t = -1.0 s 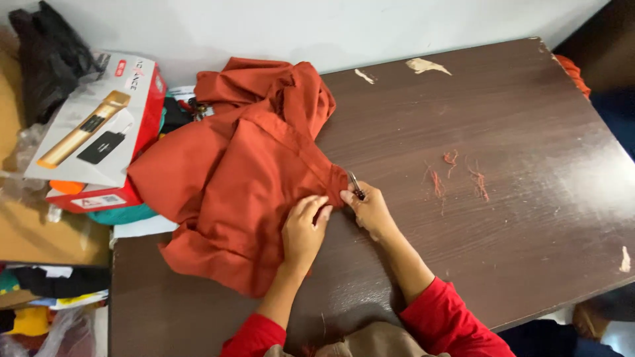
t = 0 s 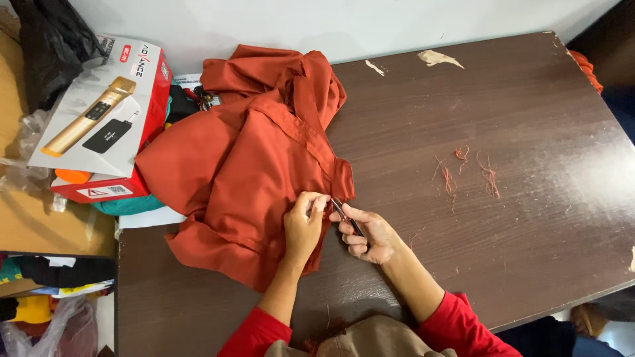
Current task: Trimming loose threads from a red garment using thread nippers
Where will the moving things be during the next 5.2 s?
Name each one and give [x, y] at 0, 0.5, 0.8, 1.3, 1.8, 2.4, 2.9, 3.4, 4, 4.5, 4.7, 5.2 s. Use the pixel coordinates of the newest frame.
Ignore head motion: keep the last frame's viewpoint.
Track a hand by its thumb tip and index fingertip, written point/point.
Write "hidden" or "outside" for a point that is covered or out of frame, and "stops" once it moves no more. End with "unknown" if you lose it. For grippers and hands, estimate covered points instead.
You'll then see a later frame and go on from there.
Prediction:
metal thread nippers: [347, 217] [382, 196] [365, 191] [349, 188] [381, 174] [382, 176] [358, 186] [349, 203] [333, 230] [324, 260] [343, 215] [340, 211]
left hand: [321, 195]/[323, 196] [320, 196]/[323, 200] [317, 197]/[326, 214] [318, 204]/[319, 208] [308, 198]/[319, 197] [294, 198]/[307, 184] [284, 200]/[288, 185] [303, 203]/[305, 192] [300, 196]/[298, 184] [297, 195]/[296, 188] [298, 199]/[296, 188] [307, 200]/[307, 190]
right hand: [344, 205]/[335, 216] [368, 186]/[359, 193] [344, 197]/[348, 192] [334, 194]/[346, 186] [366, 162]/[369, 172] [367, 164]/[365, 175] [332, 185]/[340, 193] [325, 197]/[324, 192] [319, 234]/[316, 231] [308, 269]/[312, 258] [328, 222]/[330, 209] [332, 213]/[336, 205]

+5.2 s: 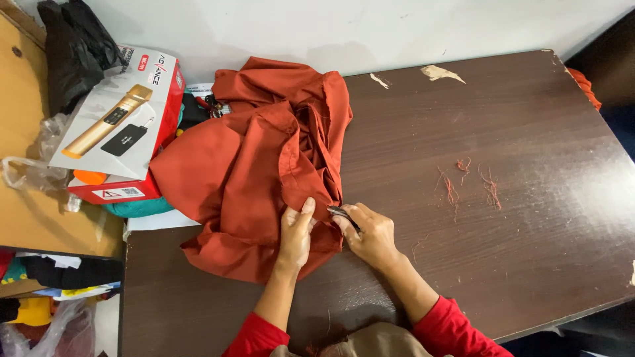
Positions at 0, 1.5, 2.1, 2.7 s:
metal thread nippers: [344, 216] [425, 194] [364, 228] [497, 221]
left hand: [311, 206]/[311, 196] [314, 203]/[316, 196] [310, 197]/[308, 219] [308, 199]/[314, 211]
right hand: [336, 218]/[340, 210] [408, 187]/[404, 180] [344, 215]/[339, 218] [478, 209]/[478, 199]

